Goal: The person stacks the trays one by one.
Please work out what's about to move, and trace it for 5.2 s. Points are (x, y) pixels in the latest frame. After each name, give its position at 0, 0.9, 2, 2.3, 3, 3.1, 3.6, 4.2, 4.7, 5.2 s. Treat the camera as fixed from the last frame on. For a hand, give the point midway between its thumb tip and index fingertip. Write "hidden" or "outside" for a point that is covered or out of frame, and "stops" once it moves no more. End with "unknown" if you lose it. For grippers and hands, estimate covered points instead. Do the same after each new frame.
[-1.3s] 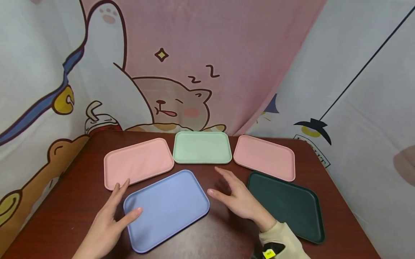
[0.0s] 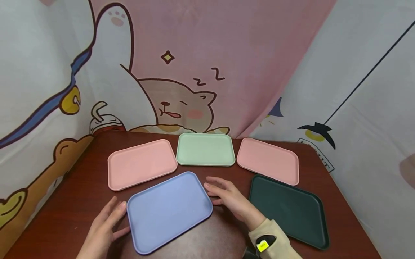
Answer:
blue tray: (170, 212) (169, 211) (168, 212) (167, 212) (169, 208) (170, 206) (178, 199) (190, 193) (197, 191) (202, 190)
left hand: (123, 199) (131, 214) (130, 214) (128, 213) (130, 203) (131, 201) (141, 192) (152, 183) (161, 178) (166, 176)
right hand: (210, 181) (207, 188) (206, 194) (206, 194) (212, 192) (214, 191) (222, 188) (233, 187) (240, 187) (243, 188)

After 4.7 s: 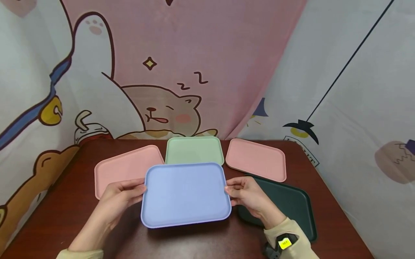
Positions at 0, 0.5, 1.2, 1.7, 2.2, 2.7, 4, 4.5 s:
blue tray: (185, 194) (190, 193) (195, 192) (197, 192) stops
left hand: (150, 184) (154, 182) (161, 181) (164, 182) (166, 183) (167, 185) stops
right hand: (228, 187) (232, 188) (236, 188) (237, 188) (236, 188) (236, 189) (235, 192) (236, 194)

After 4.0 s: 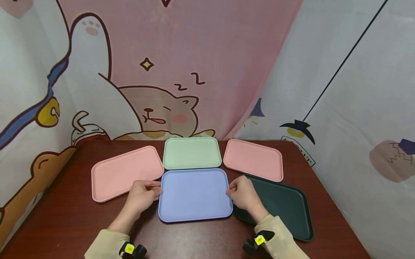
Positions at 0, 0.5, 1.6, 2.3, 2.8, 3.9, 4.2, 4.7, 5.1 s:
left hand: (166, 188) (166, 188) (160, 183) (188, 176) (211, 176) (244, 184) stops
right hand: (232, 192) (233, 194) (239, 187) (284, 188) (306, 195) (325, 210) (321, 209) (318, 211) (320, 213)

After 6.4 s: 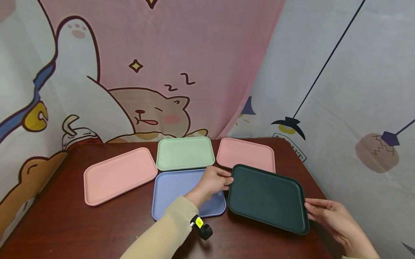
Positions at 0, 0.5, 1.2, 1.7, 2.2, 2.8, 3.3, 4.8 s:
dark green tray: (268, 198) (262, 194) (248, 190) (237, 187) (224, 184) (212, 182) (203, 183) (191, 187)
left hand: (238, 179) (230, 177) (216, 173) (205, 172) (192, 172) (179, 173) (170, 175) (160, 181)
right hand: (308, 205) (303, 198) (289, 190) (278, 185) (265, 180) (253, 175) (244, 175) (231, 178)

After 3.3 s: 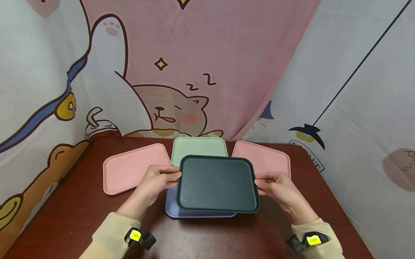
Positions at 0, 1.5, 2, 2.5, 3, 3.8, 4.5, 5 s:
dark green tray: (218, 183) (206, 187) (205, 188) (205, 188) (204, 190) stops
left hand: (185, 173) (175, 178) (175, 179) (175, 180) (174, 181) stops
right hand: (259, 180) (246, 182) (245, 183) (244, 183) (242, 185) (240, 187) stops

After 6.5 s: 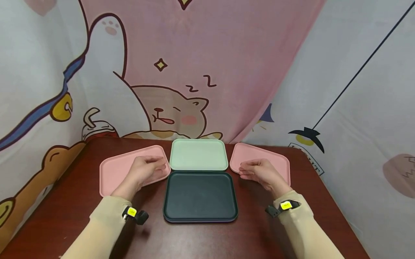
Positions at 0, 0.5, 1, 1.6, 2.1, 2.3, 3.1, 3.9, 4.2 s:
left hand: (168, 160) (171, 149) (175, 143) (172, 149) (175, 149) (175, 147) unknown
right hand: (246, 166) (241, 152) (235, 149) (233, 152) (231, 152) (230, 151) (231, 147) (238, 150) (240, 150)

